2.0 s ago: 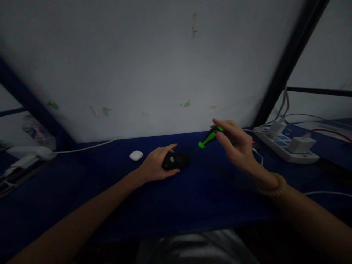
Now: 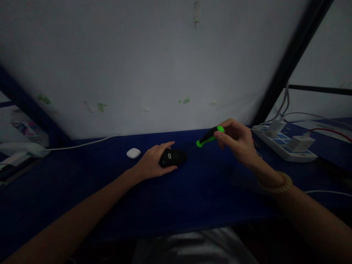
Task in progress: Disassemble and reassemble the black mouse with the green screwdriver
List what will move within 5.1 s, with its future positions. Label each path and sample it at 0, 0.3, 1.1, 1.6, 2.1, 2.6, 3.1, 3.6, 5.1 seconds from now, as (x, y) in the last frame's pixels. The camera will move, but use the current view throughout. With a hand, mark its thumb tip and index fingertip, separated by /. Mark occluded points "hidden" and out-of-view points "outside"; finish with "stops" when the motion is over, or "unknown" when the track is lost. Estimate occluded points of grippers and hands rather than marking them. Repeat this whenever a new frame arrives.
black computer mouse: (173, 158) (173, 158) (174, 157) (176, 159) (175, 159) (174, 158) (175, 160) (176, 164) (179, 162)
green and black screwdriver: (205, 139) (206, 140) (210, 140) (200, 136) (192, 150) (188, 149) stops
left hand: (175, 168)/(175, 143) (175, 167)/(174, 143) (175, 167)/(176, 146) (177, 168)/(180, 152) (177, 170)/(179, 152) (176, 168)/(178, 153) (176, 175)/(177, 148) (177, 176)/(179, 158) (179, 175)/(180, 157)
right hand: (213, 134)/(218, 134) (212, 138)/(217, 127) (218, 128)/(220, 133) (205, 135)/(207, 130) (199, 155)/(189, 148) (191, 162)/(186, 157) (190, 158)/(188, 155) (190, 162)/(189, 161) (192, 170)/(188, 159)

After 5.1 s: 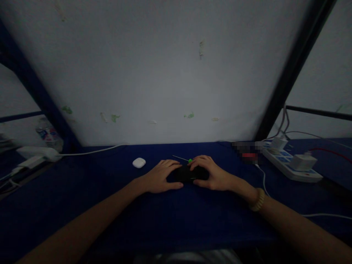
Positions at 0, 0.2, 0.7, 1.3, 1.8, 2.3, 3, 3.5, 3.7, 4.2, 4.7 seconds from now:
black computer mouse: (183, 175) (182, 175) (182, 174) (183, 175) (183, 174) (183, 174) (182, 172) (182, 167) stops
green and black screwdriver: (192, 161) (192, 161) (192, 161) (192, 161) (192, 161) (192, 161) (197, 161) (198, 154) (206, 148) (224, 149) (220, 149)
left hand: (182, 188)/(184, 169) (183, 188)/(184, 169) (183, 189)/(184, 169) (182, 189)/(181, 170) (182, 188)/(181, 169) (182, 188)/(182, 167) (180, 178)/(182, 166) (172, 158)/(178, 157) (172, 157)/(178, 155) (180, 177)/(179, 159) (180, 177)/(179, 159)
right hand: (196, 183)/(192, 171) (195, 184)/(195, 175) (195, 183)/(192, 172) (195, 183)/(196, 175) (196, 182)/(193, 172) (197, 167)/(194, 162) (201, 166)/(198, 160) (200, 156)/(201, 149) (206, 149)/(210, 139) (225, 144)/(232, 132) (219, 146)/(229, 131)

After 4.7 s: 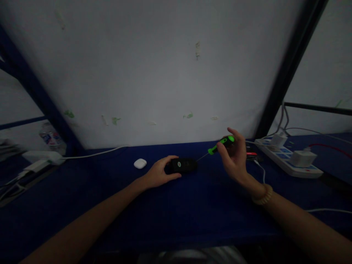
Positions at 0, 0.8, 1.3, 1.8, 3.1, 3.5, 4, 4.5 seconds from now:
right hand: (217, 145)/(227, 129) (223, 146)/(225, 130) (218, 146)/(225, 131) (216, 143)/(226, 129) (224, 141)/(225, 132) stops

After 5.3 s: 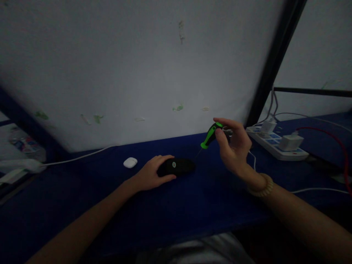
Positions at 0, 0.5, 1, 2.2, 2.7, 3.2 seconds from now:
right hand: (216, 131)/(218, 121) (214, 131)/(217, 120) (217, 131)/(219, 121) (220, 130)/(225, 127) (212, 136)/(216, 119) (211, 137)/(206, 124)

